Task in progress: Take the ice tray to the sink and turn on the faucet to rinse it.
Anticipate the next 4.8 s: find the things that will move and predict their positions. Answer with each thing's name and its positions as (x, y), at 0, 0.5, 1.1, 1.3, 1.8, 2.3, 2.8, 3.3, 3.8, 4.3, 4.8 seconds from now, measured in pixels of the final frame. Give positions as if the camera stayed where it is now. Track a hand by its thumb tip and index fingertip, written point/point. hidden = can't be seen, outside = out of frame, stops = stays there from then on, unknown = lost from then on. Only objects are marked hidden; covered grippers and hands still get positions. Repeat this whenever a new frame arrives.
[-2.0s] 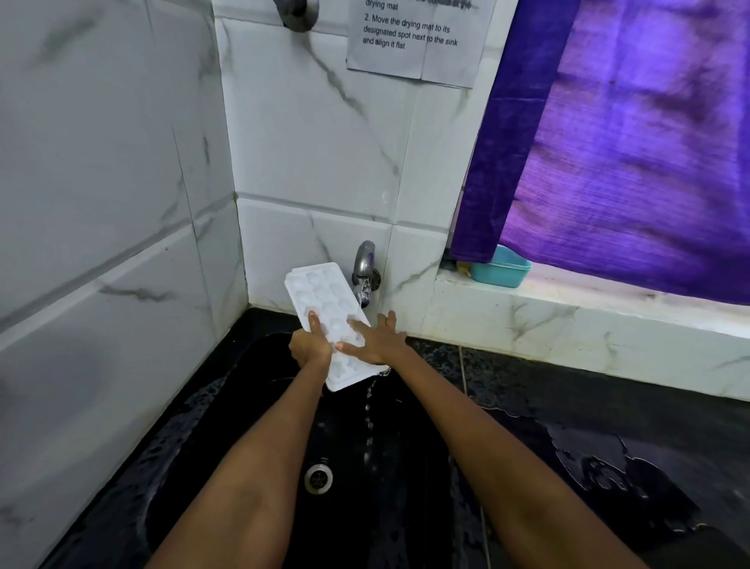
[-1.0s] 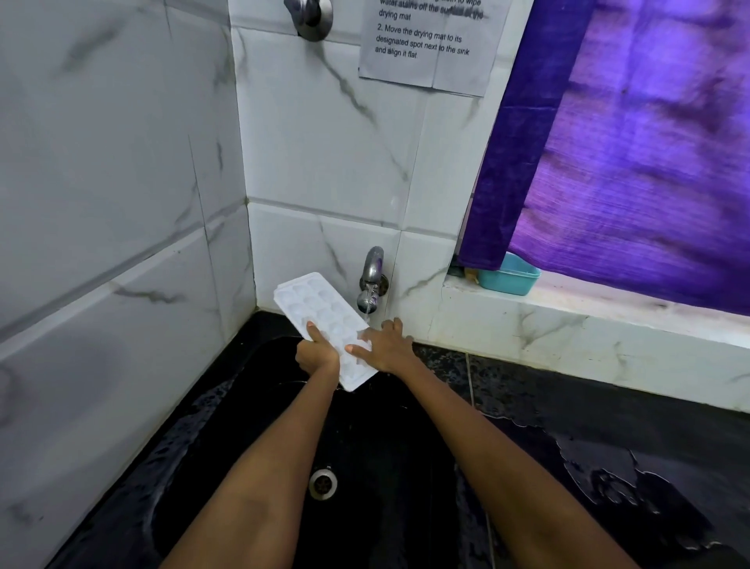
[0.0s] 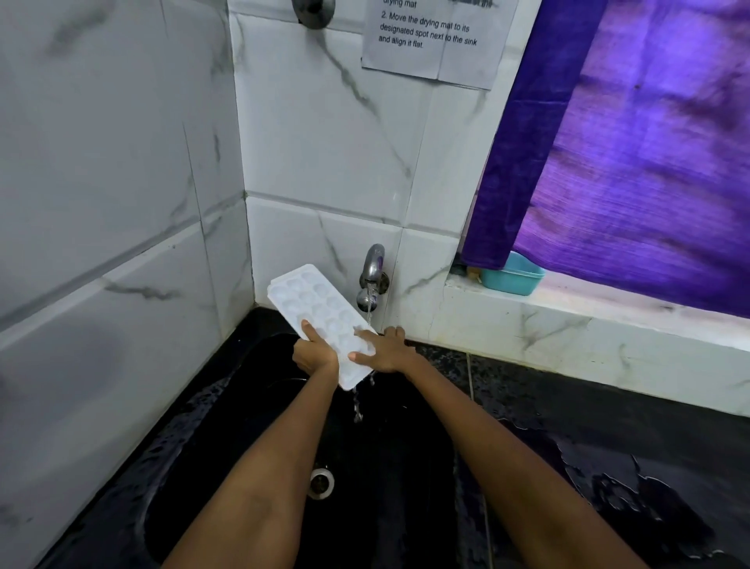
white ice tray: (326, 325) (323, 325) (309, 325) (315, 332) (363, 332) (364, 352) (339, 371) (321, 378) (337, 375) (394, 366) (390, 342)
left hand: (304, 320)/(321, 339) (310, 325)/(320, 338) (296, 327)/(310, 340) (304, 334)/(321, 347) (352, 330)/(334, 339) (325, 330)/(309, 345) (291, 342)/(285, 372) (257, 357)/(258, 387) (287, 390)/(310, 396) (345, 384)/(363, 374) (329, 330)/(344, 348)
right hand: (349, 356)/(357, 331) (370, 354)/(369, 334) (351, 353)/(369, 324) (353, 346)/(369, 341) (388, 306)/(395, 306) (397, 320)/(392, 323) (334, 358)/(359, 341) (348, 349)/(378, 347) (374, 352)/(380, 336) (442, 341)/(431, 332) (386, 334)/(409, 331)

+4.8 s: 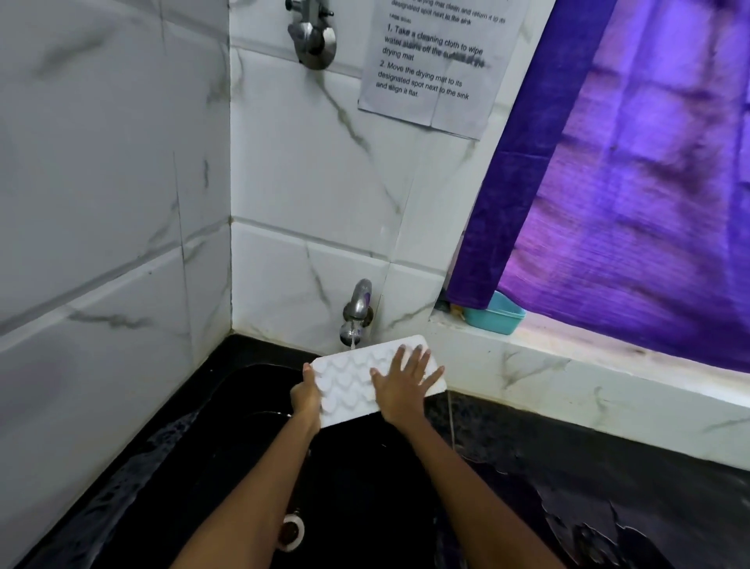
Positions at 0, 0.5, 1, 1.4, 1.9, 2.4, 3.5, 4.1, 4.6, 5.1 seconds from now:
white ice tray: (373, 380) (308, 400) (302, 412) (368, 387) (389, 391) (296, 416) (340, 411) (318, 448) (318, 458) (313, 471)
left hand: (310, 365)/(324, 384) (236, 383)/(252, 407) (205, 394)/(246, 418) (316, 405)/(326, 406) (346, 374)/(347, 389) (273, 374)/(263, 377) (338, 372)/(324, 375) (281, 422)/(285, 434) (257, 475)/(244, 467) (247, 457)/(252, 441)
right hand: (369, 372)/(392, 368) (324, 367)/(335, 354) (338, 379)/(352, 368) (427, 382)/(415, 367) (458, 412)/(441, 403) (325, 363)/(319, 362) (341, 322)/(345, 334) (367, 465)/(366, 445) (379, 461)/(389, 455) (369, 488)/(377, 438)

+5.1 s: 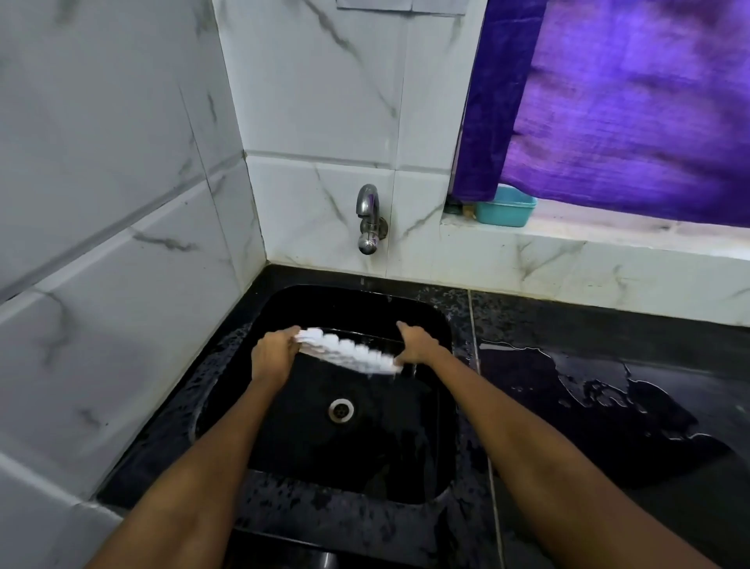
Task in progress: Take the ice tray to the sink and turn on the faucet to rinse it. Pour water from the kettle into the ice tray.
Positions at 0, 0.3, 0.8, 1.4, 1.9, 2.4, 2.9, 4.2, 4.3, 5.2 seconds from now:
white ice tray: (348, 351) (352, 361) (345, 316) (349, 353) (421, 363) (616, 486) (656, 520) (652, 511) (657, 511) (659, 515)
small steel kettle: hidden hidden outside outside outside outside outside outside outside (643, 444)
left hand: (293, 340)/(295, 330) (334, 316)/(339, 313) (317, 345)/(310, 349) (306, 363)/(293, 370) (367, 365)/(360, 368) (546, 478)/(543, 491) (603, 539)/(563, 512) (627, 545)/(565, 513) (631, 545)/(567, 510) (611, 532)/(553, 466)
right hand: (397, 361)/(401, 326) (347, 350)/(357, 343) (381, 316)/(384, 311) (411, 364)/(426, 373) (487, 371)/(496, 388) (700, 496)/(720, 525) outside outside outside (668, 436)/(732, 452)

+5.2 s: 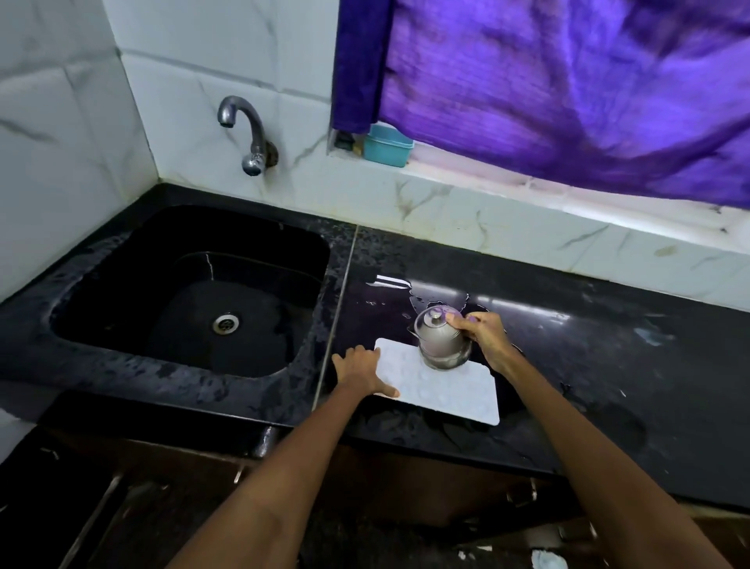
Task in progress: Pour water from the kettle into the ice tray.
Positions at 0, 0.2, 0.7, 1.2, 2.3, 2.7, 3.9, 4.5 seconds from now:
small steel kettle: (442, 337) (441, 339) (440, 338) (438, 337) (448, 341) (438, 341) (460, 347) (462, 344)
left hand: (398, 393)/(374, 353) (397, 394)/(374, 354) (384, 398)/(373, 354) stops

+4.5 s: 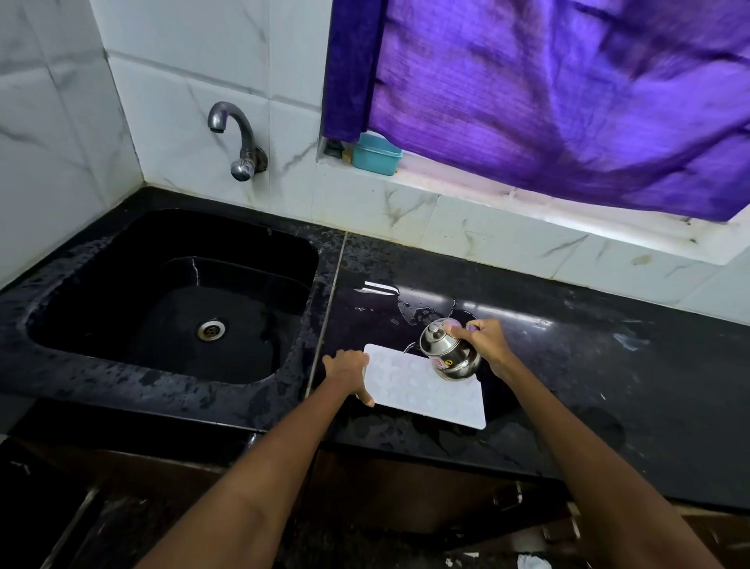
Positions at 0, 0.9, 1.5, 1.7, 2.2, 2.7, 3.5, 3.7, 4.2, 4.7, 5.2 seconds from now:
small steel kettle: (450, 350) (468, 357) (472, 359) (472, 359) (476, 352) (485, 371) (491, 367) (491, 371) (500, 359) (503, 377) (508, 375)
right hand: (446, 331)/(477, 337) (466, 338)/(496, 347) (470, 340)/(499, 349) (470, 340)/(499, 350) (484, 335)/(508, 347) (482, 350)/(510, 363) (489, 345)/(515, 358) (488, 347)/(514, 362) (508, 343)/(529, 354) (501, 352)/(527, 368) (508, 353)/(533, 368)

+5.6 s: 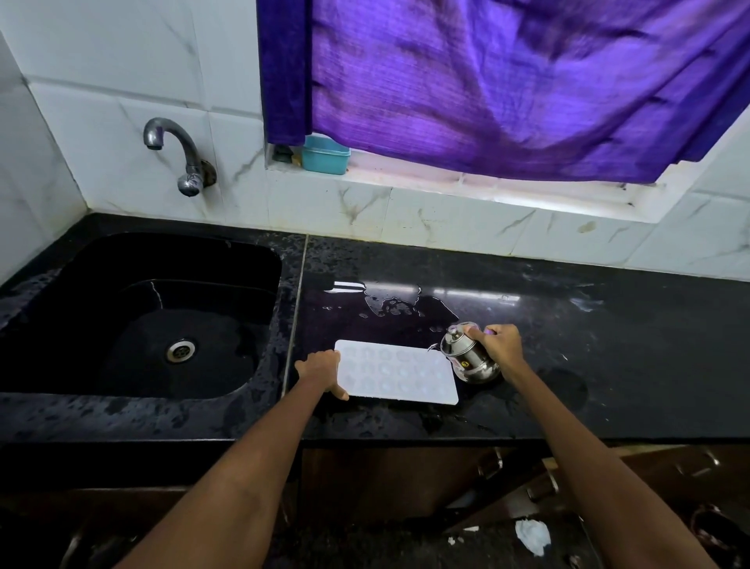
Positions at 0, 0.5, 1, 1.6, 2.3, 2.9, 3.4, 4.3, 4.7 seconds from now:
small steel kettle: (470, 353) (480, 341) (482, 360) (482, 359) (489, 350) (484, 371) (487, 369) (467, 367) (470, 362)
right hand: (470, 333)/(490, 344) (487, 321)/(507, 335) (485, 339)/(506, 351) (482, 339)/(504, 352) (496, 331)/(515, 345) (484, 350)/(507, 362) (484, 346)/(511, 360) (464, 344)/(492, 356) (468, 338)/(494, 352)

